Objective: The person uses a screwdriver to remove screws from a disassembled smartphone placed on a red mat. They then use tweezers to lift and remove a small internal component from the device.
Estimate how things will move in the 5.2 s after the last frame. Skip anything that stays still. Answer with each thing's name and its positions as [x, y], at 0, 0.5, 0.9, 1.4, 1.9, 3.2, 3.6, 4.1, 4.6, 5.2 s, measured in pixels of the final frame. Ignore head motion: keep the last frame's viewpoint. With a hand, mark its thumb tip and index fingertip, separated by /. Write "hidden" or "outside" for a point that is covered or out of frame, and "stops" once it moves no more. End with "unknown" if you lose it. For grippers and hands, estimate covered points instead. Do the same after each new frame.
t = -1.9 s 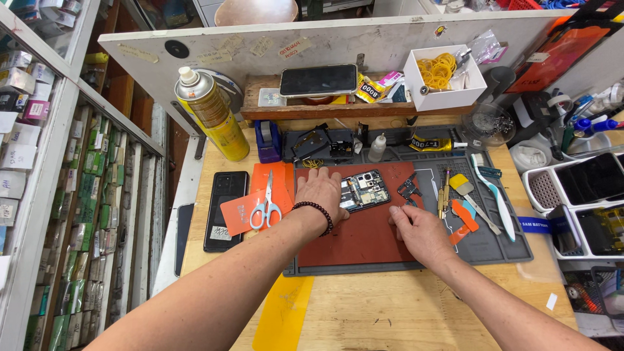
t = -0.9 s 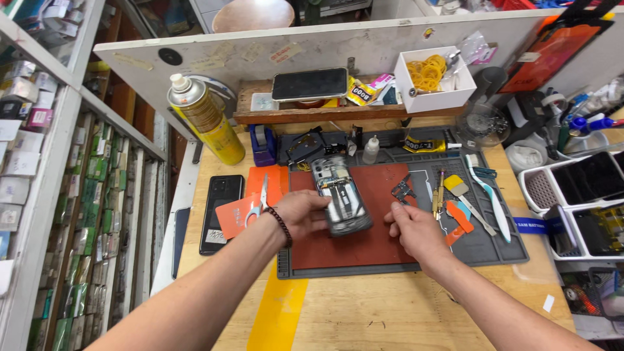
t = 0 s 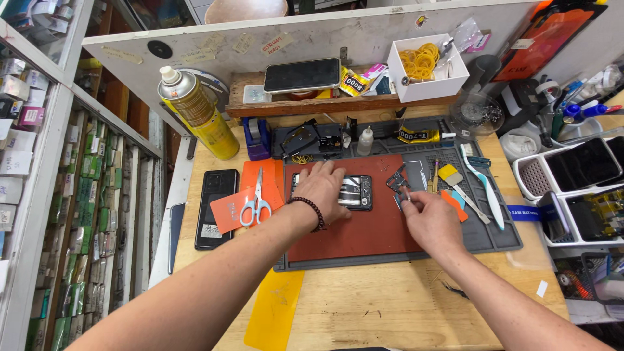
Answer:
gold precision screwdriver: [430, 185] [431, 183] [432, 181] [432, 166] [376, 180] [375, 178] [385, 175] [370, 178] [339, 170] [343, 171]
thin silver pry tool: [406, 193] [423, 188] [416, 200] [416, 200] hidden hidden hidden hidden hidden hidden
left hand: [347, 215]/[339, 178] [343, 217]/[323, 188] [345, 215]/[322, 186] [344, 209]/[322, 180] [346, 168]/[350, 173] [347, 187]/[346, 184] [349, 202]/[335, 179] [351, 207]/[336, 180] [352, 206]/[337, 177] [349, 206]/[351, 171]
right hand: [405, 203]/[408, 201] [415, 198]/[427, 191] [429, 192]/[439, 190] [428, 173]/[437, 170] [373, 183]/[377, 176] [381, 169]/[387, 163] [387, 170]/[387, 164] [376, 172]/[377, 165] [354, 173]/[347, 168] [354, 168]/[348, 163]

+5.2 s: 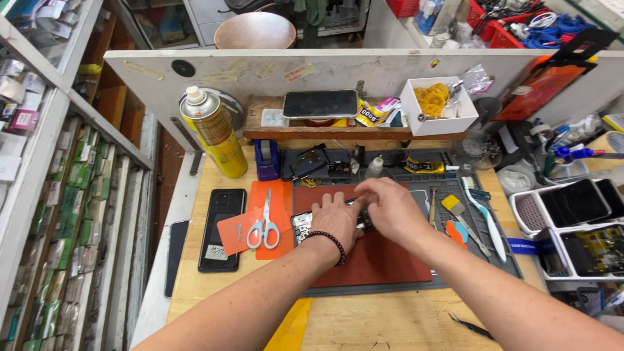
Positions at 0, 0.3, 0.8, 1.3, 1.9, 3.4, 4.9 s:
gold precision screwdriver: [362, 203] [367, 206] [372, 207] [374, 207] [407, 227] [394, 212] [434, 212]
left hand: [359, 235]/[361, 201] [363, 221]/[360, 214] [368, 218]/[368, 212] [367, 220]/[367, 211] [370, 228]/[375, 225] [364, 242]/[349, 205] [377, 204]/[379, 203]
right hand: [368, 198]/[361, 193] [374, 201]/[362, 193] [378, 198]/[375, 192] [384, 203]/[377, 194] [403, 224]/[403, 221] [391, 208]/[391, 201] [436, 206]/[434, 203]

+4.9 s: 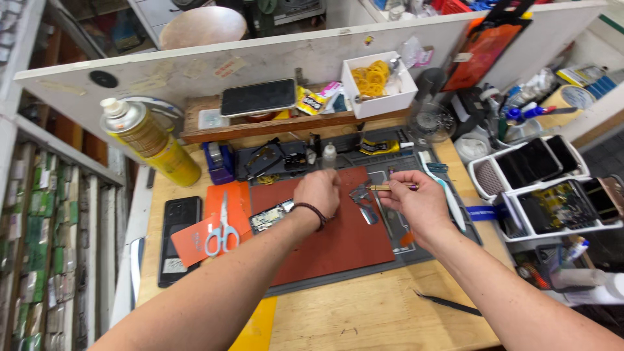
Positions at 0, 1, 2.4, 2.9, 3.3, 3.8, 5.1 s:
gold precision screwdriver: [390, 187] [354, 188] hidden hidden hidden hidden [423, 190]
left hand: [334, 188]/[338, 186] [316, 214]/[306, 187] [315, 218]/[313, 198] [315, 217]/[313, 201] [314, 218]/[311, 202] [313, 218]/[312, 202] [342, 186]/[343, 183]
right hand: [390, 181]/[389, 178] [353, 187]/[349, 177] [316, 176]/[317, 172] [315, 178]/[309, 174] [313, 179]/[310, 175] [324, 179]/[312, 173] [418, 187]/[416, 180]

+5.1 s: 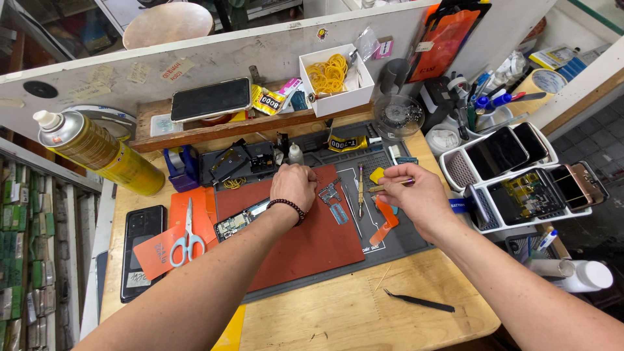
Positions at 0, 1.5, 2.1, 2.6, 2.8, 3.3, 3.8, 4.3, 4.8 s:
gold precision screwdriver: [390, 185] [293, 175] [278, 173] [266, 171] hidden hidden hidden hidden [303, 175]
left hand: [312, 184]/[314, 181] [283, 227]/[271, 194] [279, 189]/[283, 179] [280, 188]/[282, 182] [279, 187]/[279, 180] [279, 188]/[281, 184] [277, 185]/[283, 182] [280, 190]/[284, 184] [280, 184]/[279, 185]
right hand: [384, 182]/[383, 175] [289, 173]/[289, 164] [269, 168]/[273, 163] [268, 166]/[260, 162] [268, 164]/[260, 162] [269, 166]/[261, 162] [269, 168]/[262, 164] [275, 172]/[265, 170] [299, 168]/[297, 161]

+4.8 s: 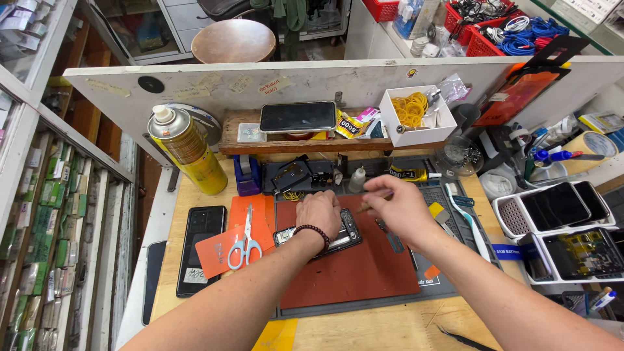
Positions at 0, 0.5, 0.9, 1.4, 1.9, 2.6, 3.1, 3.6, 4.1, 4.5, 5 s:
gold precision screwdriver: [371, 204] [392, 234] [391, 236] [390, 235] [403, 238] [432, 236] [378, 213] [363, 204] [353, 206] hidden hidden
left hand: [337, 207]/[335, 208] [340, 207]/[339, 209] [345, 209]/[341, 210] [346, 203]/[341, 207] [346, 206]/[343, 205] [368, 202]/[365, 204] [339, 215]/[335, 206] [354, 246]/[338, 212] stops
right hand: [368, 196]/[365, 189] [395, 223]/[392, 217] [393, 224]/[389, 218] [395, 223]/[391, 217] [409, 227]/[405, 221] [436, 224]/[431, 218] [379, 204]/[377, 195] [363, 197]/[363, 188] [354, 196]/[350, 188] [347, 196]/[337, 185] [337, 196]/[330, 190]

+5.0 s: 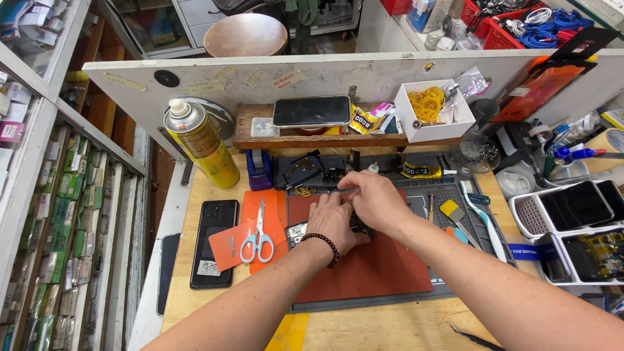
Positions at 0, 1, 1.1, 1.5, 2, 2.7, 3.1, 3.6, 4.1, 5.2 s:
gold precision screwdriver: hidden hidden hidden [362, 190] [381, 191] [479, 215] [459, 215] [393, 230] hidden hidden
left hand: [365, 243]/[351, 211] [365, 242]/[351, 205] [366, 244]/[353, 207] [366, 243]/[352, 210] [361, 213]/[353, 198] [380, 206]/[380, 203] [365, 200]/[371, 198] [368, 246]/[346, 215] [368, 239]/[349, 215] [368, 239]/[350, 215]
right hand: [350, 192]/[343, 185] [358, 195]/[346, 186] [361, 194]/[349, 187] [367, 191]/[357, 182] [381, 186]/[378, 178] [479, 210]/[476, 201] [459, 209]/[456, 201] [391, 226]/[389, 214] [379, 220]/[383, 220] [374, 216]/[377, 215]

